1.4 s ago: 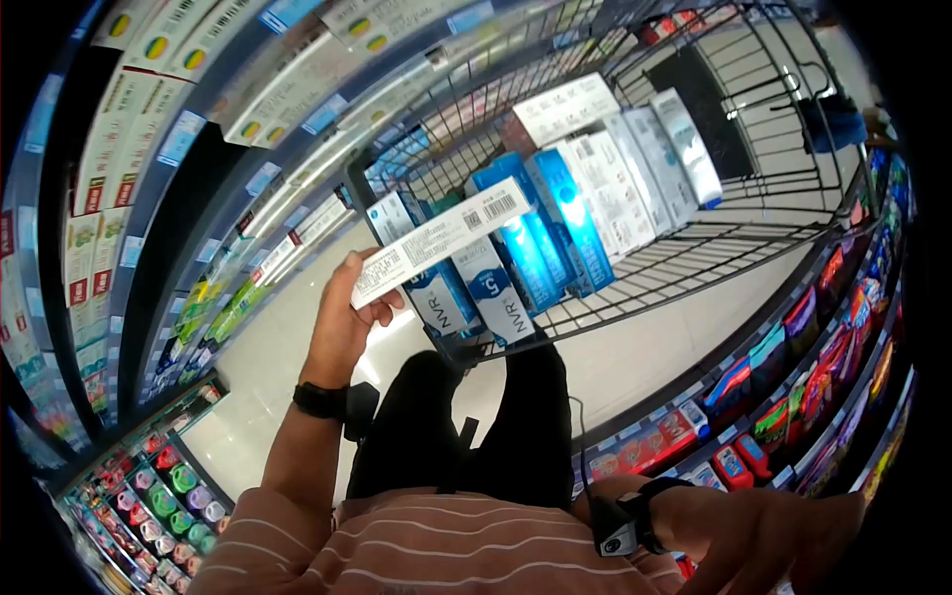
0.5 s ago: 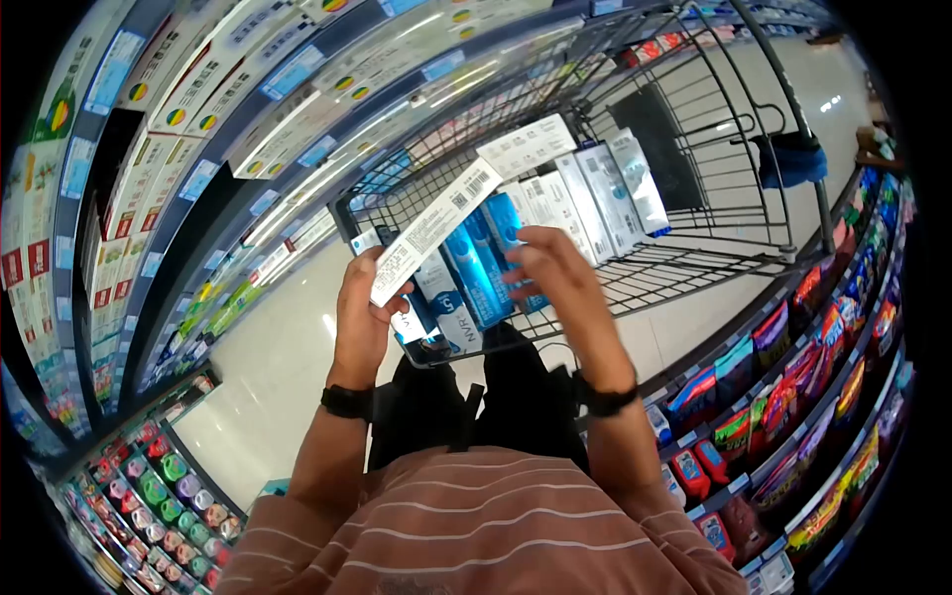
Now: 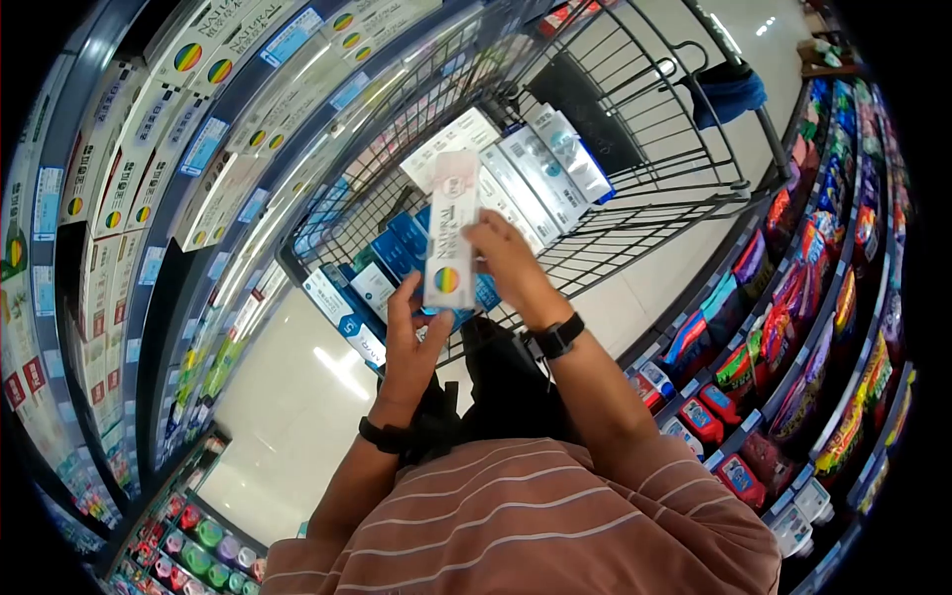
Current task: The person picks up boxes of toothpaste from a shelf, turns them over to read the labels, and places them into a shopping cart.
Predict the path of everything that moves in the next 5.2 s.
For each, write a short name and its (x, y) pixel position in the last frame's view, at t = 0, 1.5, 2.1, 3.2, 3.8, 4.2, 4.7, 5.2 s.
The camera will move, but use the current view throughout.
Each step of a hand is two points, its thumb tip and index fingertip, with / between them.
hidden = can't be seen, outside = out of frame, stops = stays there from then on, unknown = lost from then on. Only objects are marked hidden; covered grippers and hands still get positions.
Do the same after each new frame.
white and pink toothpaste box: (452, 231) (572, 154) (569, 164) stops
pair of white toothpaste boxes: hidden hidden hidden hidden (211, 204) (230, 198) (229, 200) (188, 234)
left hand: (445, 314)/(414, 276) (386, 318)/(379, 302) (326, 335)/(321, 320) (183, 232)/(197, 219) (178, 241)/(185, 229) (188, 246)/(180, 235) (183, 246)/(177, 234) (198, 245)/(172, 243)
right hand: (469, 227)/(460, 217) (576, 162)/(581, 143) (588, 143)/(591, 140) (255, 255)/(264, 250) (221, 208)/(239, 198) (217, 207)/(238, 192) (211, 206)/(231, 190) (194, 222)/(210, 213)

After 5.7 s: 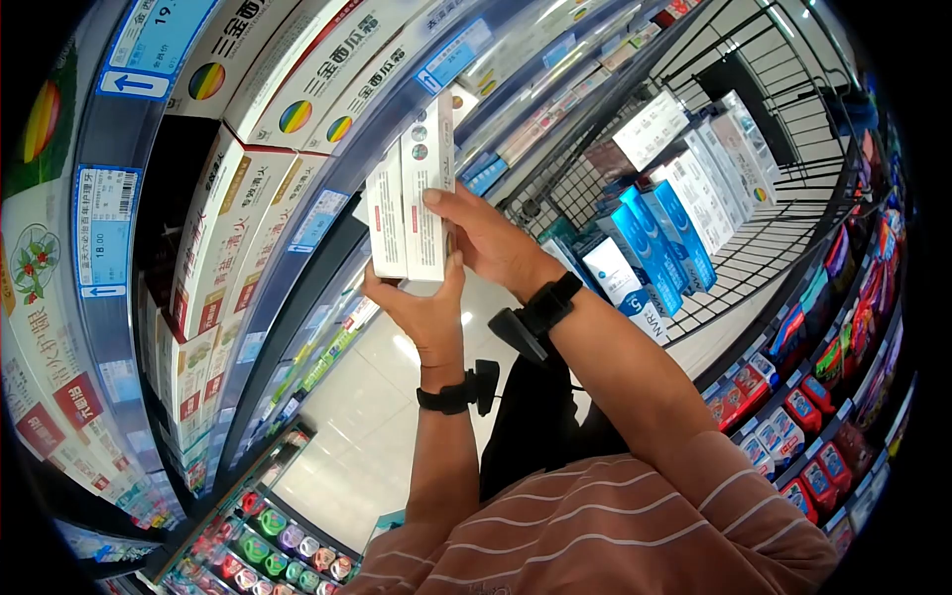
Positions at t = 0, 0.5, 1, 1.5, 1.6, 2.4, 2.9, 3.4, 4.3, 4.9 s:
pair of white toothpaste boxes: (412, 196) (482, 193) (604, 173) (743, 159) (757, 154) (778, 142) stops
white and pink toothpaste box: hidden hidden hidden hidden hidden hidden hidden hidden (499, 308) (781, 208)
left hand: (454, 257)/(381, 252) (500, 276)/(454, 238) (604, 222)/(589, 210) (772, 182)/(760, 167) (784, 177)/(770, 162) (554, 208)/(545, 199) (506, 268)/(502, 263) (549, 224)/(539, 214) (474, 329)/(457, 325) (735, 189)/(716, 182)
right hand: (429, 192)/(408, 179) (509, 209)/(479, 195) (653, 198)/(617, 176) (784, 168)/(770, 162) (793, 164)/(784, 157) (734, 280)/(734, 268) (744, 244)/(743, 243) (743, 244)/(740, 246) (745, 239)/(748, 237) (804, 201)/(771, 193)

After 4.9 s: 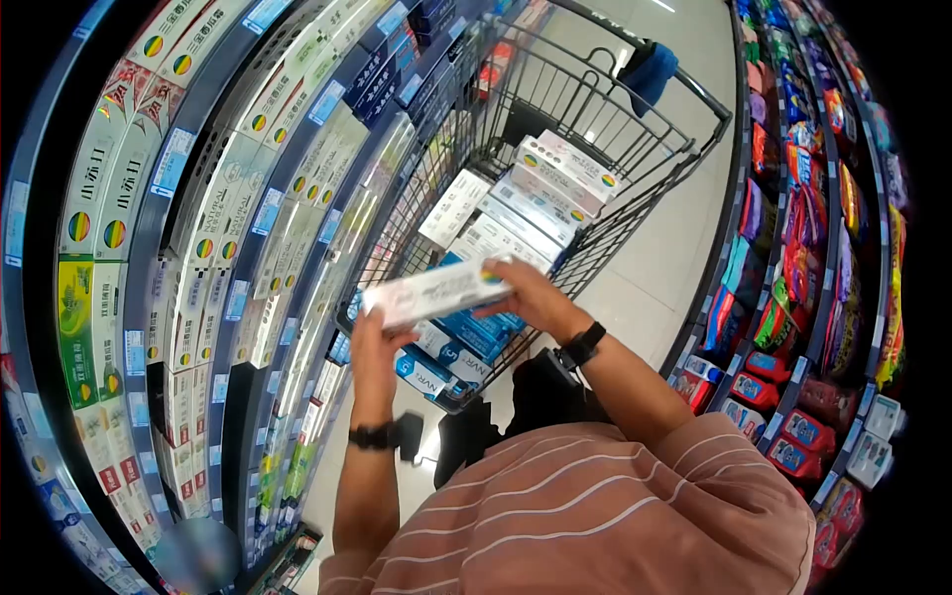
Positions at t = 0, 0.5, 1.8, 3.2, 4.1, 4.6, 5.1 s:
white and pink toothpaste box: (439, 292) (533, 185) stops
bunch of three white toothpaste boxes: hidden hidden hidden (260, 350) (262, 362) (275, 380) (328, 367)
left hand: (373, 309)/(389, 298) (339, 379)/(349, 372) (242, 362)/(236, 358) (248, 373)/(242, 366) (228, 389)/(246, 370) (270, 411)/(267, 392) (328, 419)/(316, 391)
right hand: (494, 258)/(478, 263) (567, 197)/(550, 201) (275, 336)/(282, 339) (245, 339)/(271, 318) (258, 354)/(276, 327) (288, 385)/(297, 356) (353, 382)/(364, 338)

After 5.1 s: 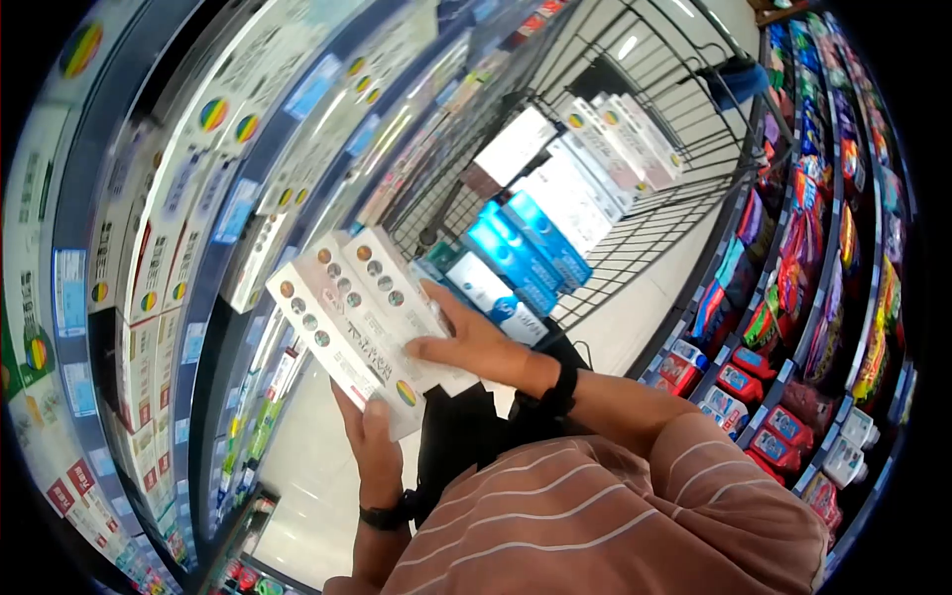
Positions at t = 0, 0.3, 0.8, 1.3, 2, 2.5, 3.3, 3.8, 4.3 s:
bunch of three white toothpaste boxes: (369, 324) (538, 215) (659, 122) (661, 118) (651, 125) (652, 127) (669, 125) stops
left hand: (376, 402)/(344, 358) (567, 264)/(535, 224) (683, 132)/(658, 120) (703, 139)/(663, 119) (682, 156)/(655, 147) (545, 192)/(521, 172) (206, 283)/(200, 283) (201, 279)/(198, 276) (196, 298)/(194, 292)
right hand: (413, 349)/(418, 287) (597, 231)/(585, 197) (700, 128)/(678, 120) (692, 121)/(688, 114) (682, 135)/(682, 115) (692, 136)/(696, 110) (304, 308)/(310, 296) (270, 282)/(280, 274) (248, 281)/(250, 275)

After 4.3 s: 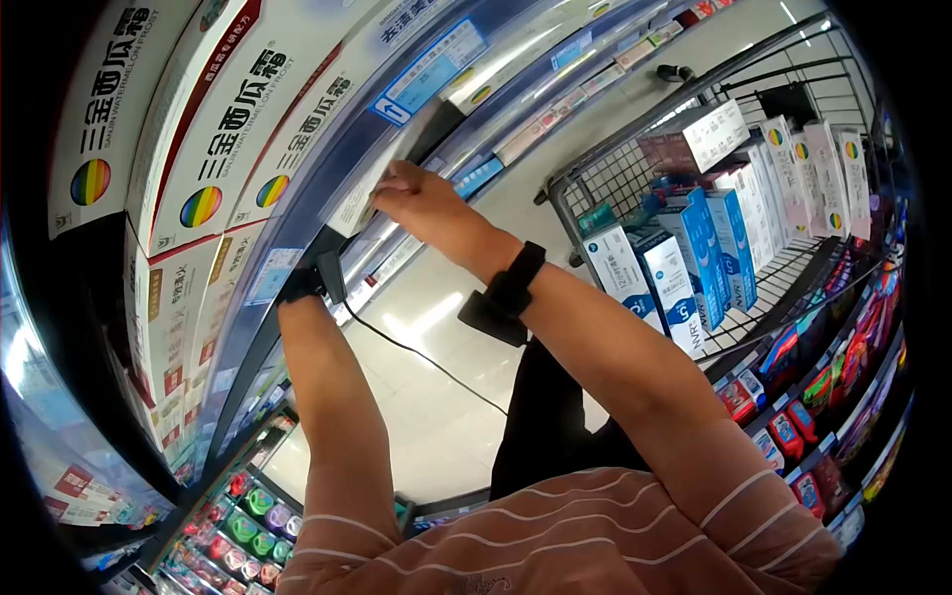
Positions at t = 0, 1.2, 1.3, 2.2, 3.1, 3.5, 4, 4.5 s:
bunch of four white toothpaste boxes: (379, 176) (330, 241) (332, 253) (872, 253) (850, 209) (831, 198) (827, 197) (857, 209)
left hand: (274, 204)/(270, 195) (287, 252)/(289, 234) (298, 281)/(301, 265) (823, 314)/(789, 277) (825, 247)/(814, 237) (817, 230)/(794, 224) (803, 216)/(773, 190) (811, 187)/(784, 162)
right hand: (374, 195)/(374, 186) (329, 195)/(336, 173) (346, 221)/(352, 184) (860, 298)/(852, 243) (862, 244)/(863, 206) (848, 251)/(858, 219) (856, 248)/(863, 221) (854, 274)/(861, 245)

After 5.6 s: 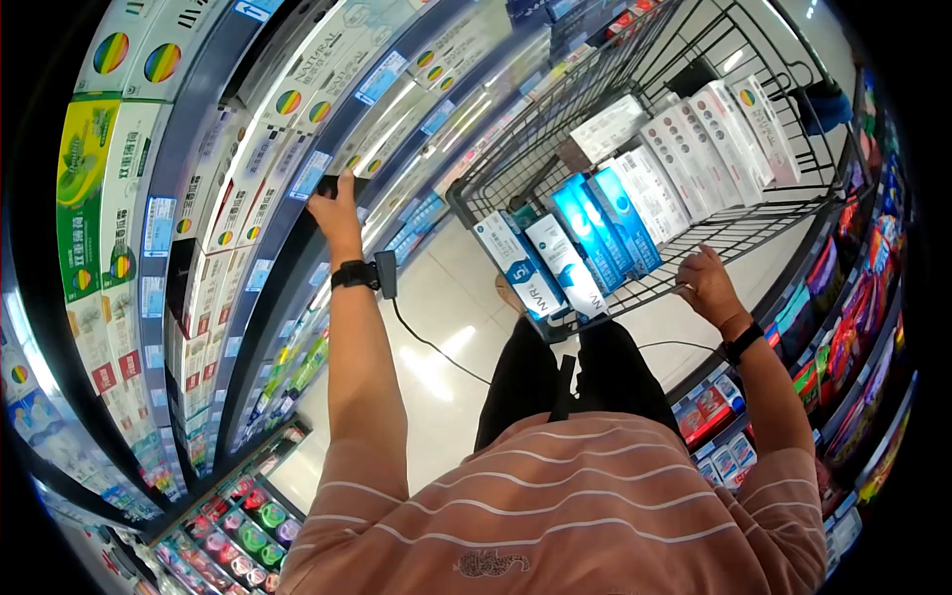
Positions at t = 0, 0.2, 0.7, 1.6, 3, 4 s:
white and green Natural toothpaste box: (372, 131) (372, 131) (362, 138) (363, 142) (484, 214) (506, 235)
wire shopping cart: (657, 168) (663, 169) (679, 166) (692, 162) (628, 150) (628, 150)
left hand: (344, 171)/(319, 175) (337, 163)/(333, 160) (315, 168)/(324, 164) (341, 169)/(334, 168) (455, 258)/(437, 235) (449, 149)/(432, 118)
right hand: (679, 291)/(682, 285) (696, 277)/(687, 261) (718, 253)/(709, 246) (727, 242)/(720, 235) (489, 197)/(491, 187) (511, 210)/(502, 208)

